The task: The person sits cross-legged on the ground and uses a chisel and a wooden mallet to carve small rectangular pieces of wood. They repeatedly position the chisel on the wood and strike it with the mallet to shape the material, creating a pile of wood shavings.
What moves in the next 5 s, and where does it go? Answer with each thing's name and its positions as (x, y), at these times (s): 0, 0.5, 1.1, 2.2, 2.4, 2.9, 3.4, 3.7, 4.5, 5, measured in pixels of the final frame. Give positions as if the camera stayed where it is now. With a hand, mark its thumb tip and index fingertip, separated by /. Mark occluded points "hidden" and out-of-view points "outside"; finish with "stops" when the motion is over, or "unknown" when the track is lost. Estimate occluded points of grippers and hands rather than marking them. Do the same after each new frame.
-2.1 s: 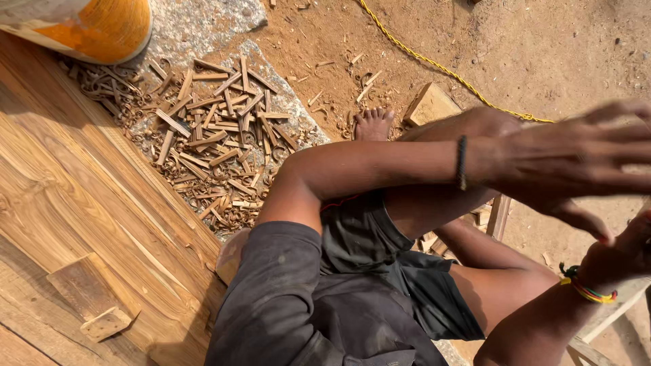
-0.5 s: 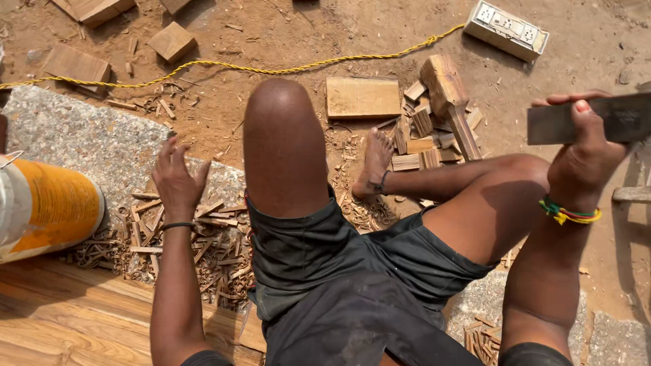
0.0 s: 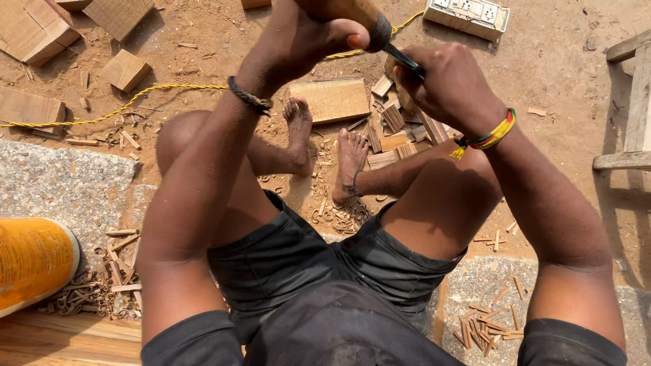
wide chisel with wooden handle: (378, 33) outside outside outside outside outside (354, 12) (378, 28) (365, 39) (390, 65)
large wooden mallet: (425, 117) (425, 117) (425, 117) (425, 117) (425, 117) (425, 117) (425, 117) (406, 29) (406, 24) (411, 22)
left hand: (369, 26)/(359, 17) outside outside outside outside outside (380, 30)/(365, 3) (393, 43)/(383, 19) (386, 47)/(375, 27) (397, 76)/(395, 57)
right hand: (404, 62)/(410, 66) (394, 65)/(397, 59) (377, 83)/(378, 73) (347, 85)/(343, 77) (343, 91)/(338, 82) (339, 93)/(334, 82) (433, 121)/(440, 115) (432, 134)/(439, 134) (420, 126)/(433, 128) (419, 127)/(432, 126)

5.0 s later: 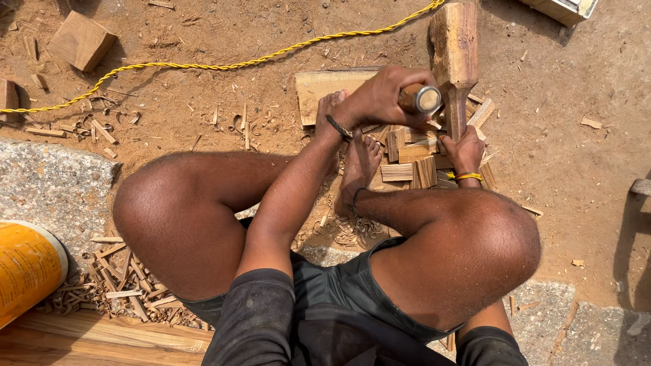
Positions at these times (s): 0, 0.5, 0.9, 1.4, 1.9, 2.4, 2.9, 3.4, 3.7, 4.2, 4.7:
wide chisel with wooden handle: (419, 99) (403, 61) (404, 48) (410, 70) (412, 61) (402, 67) (395, 72) (398, 69) (400, 66) (390, 66) hidden
large wooden mallet: (457, 59) (616, 45) outside outside (650, 144) (551, 94) (457, 95) (423, 89) (499, 87) (433, 83) (413, 93)
left hand: (427, 114)/(427, 89) (418, 85)/(407, 70) (420, 76)/(412, 54) (423, 87)/(418, 62) (423, 82)/(421, 57) (415, 89)/(409, 69) (413, 87)/(405, 70) (404, 84)/(403, 70) (415, 87)/(408, 66) (405, 82)/(405, 60) (400, 89)/(401, 72)
right hand: (443, 137)/(458, 135) (504, 145)/(518, 138) outside outside (561, 169)/(613, 172) (489, 166)/(513, 162) (477, 167)/(506, 166) (459, 159)/(483, 155) (479, 164)/(517, 157) (462, 166)/(493, 166) (455, 161)/(481, 148)

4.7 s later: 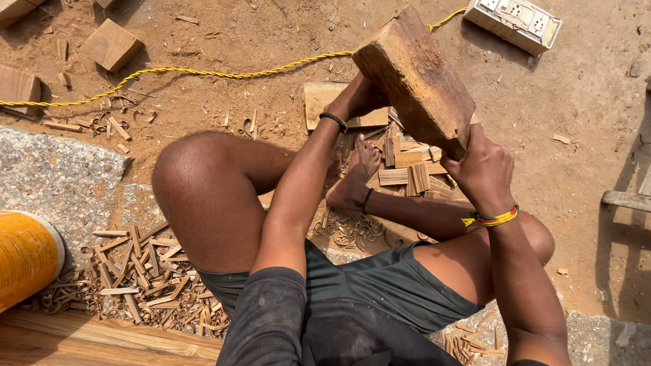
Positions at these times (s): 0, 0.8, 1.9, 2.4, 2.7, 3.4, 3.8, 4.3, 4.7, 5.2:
wide chisel with wooden handle: hidden hidden hidden hidden hidden (393, 75) (410, 63) (402, 74) (397, 65) (393, 62)
large wooden mallet: (417, 86) (408, 97) (413, 94) (414, 94) (422, 95) (439, 95) (529, 99) (490, 91) (509, 96) (545, 98)
left hand: (398, 97)/(398, 82) (385, 98)/(383, 93) (389, 103)/(384, 98) (388, 103)/(385, 93) (385, 108)/(385, 98) (409, 90)/(407, 73) (424, 78)/(417, 62) (410, 91)/(408, 70) (408, 90)/(405, 73) (403, 82)/(399, 67)
right hand: (451, 148)/(473, 136) (448, 150)/(463, 142) (443, 156)/(468, 140) (436, 160)/(460, 147) (435, 168)/(461, 156) (444, 169)/(464, 163) (473, 169)/(485, 159) (456, 168)/(471, 154) (463, 166)/(482, 154) (487, 148)/(504, 152)

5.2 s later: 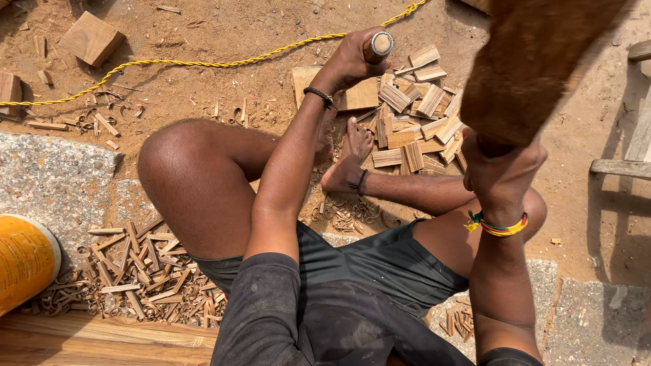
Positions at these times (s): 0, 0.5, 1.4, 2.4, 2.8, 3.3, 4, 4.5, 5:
wide chisel with wooden handle: (377, 47) (385, 57) hidden (372, 73) (380, 43) (385, 52) (375, 52) (381, 40) (371, 35)
large wooden mallet: (529, 71) (512, 74) (412, 80) (484, 101) (512, 99) (505, 95) (521, 83) (579, 96) (411, 71)
left hand: (388, 66)/(384, 51) (393, 79)/(394, 56) (384, 85)/(386, 58) (382, 94)/(381, 74) (394, 68)/(392, 44) (396, 81)/(395, 54) (385, 75)/(382, 59) (395, 65)/(390, 43) (387, 84)/(387, 69)
right hand: (473, 126)/(491, 129) (465, 140)/(497, 130) (442, 139)/(462, 126) (456, 170)/(472, 159) (462, 171)/(479, 160) (461, 171)/(478, 158) (475, 143)/(496, 143) (515, 143)/(548, 136) (457, 141)/(481, 127)

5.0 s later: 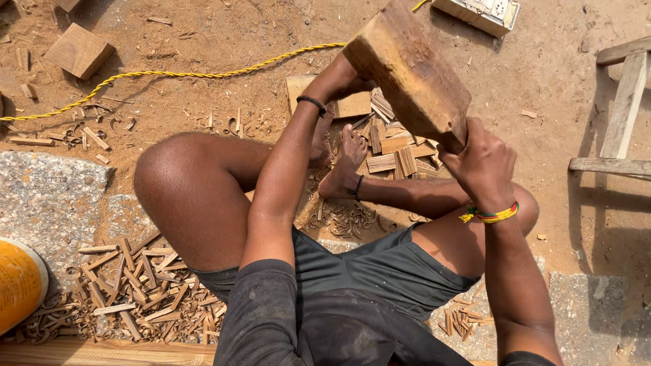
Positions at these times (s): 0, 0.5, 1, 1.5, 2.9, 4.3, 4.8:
wide chisel with wooden handle: (358, 42) (347, 37) (311, 22) (302, 18) (365, 47) (338, 83) (375, 49)
large wooden mallet: (411, 79) (456, 61) (435, 81) (452, 82) stops
small rectangular wood piece: hidden hidden hidden (333, 93) hidden (348, 107) (348, 107)
left hand: (374, 89)/(374, 74) (372, 54)/(357, 46) (343, 24)/(330, 18) (330, 17)/(315, 8) (385, 64)/(374, 44) (353, 95)/(349, 78) (389, 61)/(381, 38)
right hand: (446, 144)/(467, 130) (437, 127)/(454, 120) (420, 104)/(438, 87) (334, 96)/(331, 87) (380, 74)/(380, 71) (359, 28)/(360, 55) (381, 96)/(382, 94)

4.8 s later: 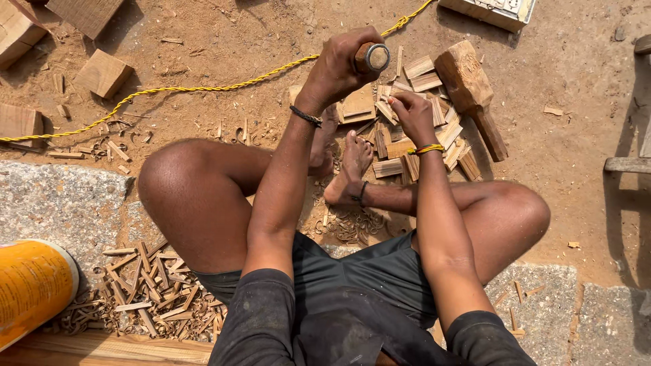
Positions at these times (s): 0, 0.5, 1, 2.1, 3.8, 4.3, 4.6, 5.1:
wide chisel with wooden handle: (371, 58) (353, 32) (246, 99) (244, 90) (258, 48) (237, 36) (231, 46) (339, 57)
bunch of thin split wood sticks: (352, 88) (352, 88) (352, 88) (358, 75) (368, 100) (388, 100) (369, 104) (280, 158)
left hand: (387, 68)/(377, 46) (348, 33)/(339, 25) (251, 92)/(240, 84) (248, 90)/(241, 74) outside/(286, 8) (231, 38)/(220, 51) (240, 39)/(222, 43) (399, 41)/(383, 34)
right hand: (392, 100)/(394, 99) (387, 116)/(391, 110) (363, 138)/(367, 125) (355, 88)/(366, 88) (379, 105)/(382, 104) (396, 110)/(392, 105) (381, 114)/(380, 113) (291, 137)/(291, 134)

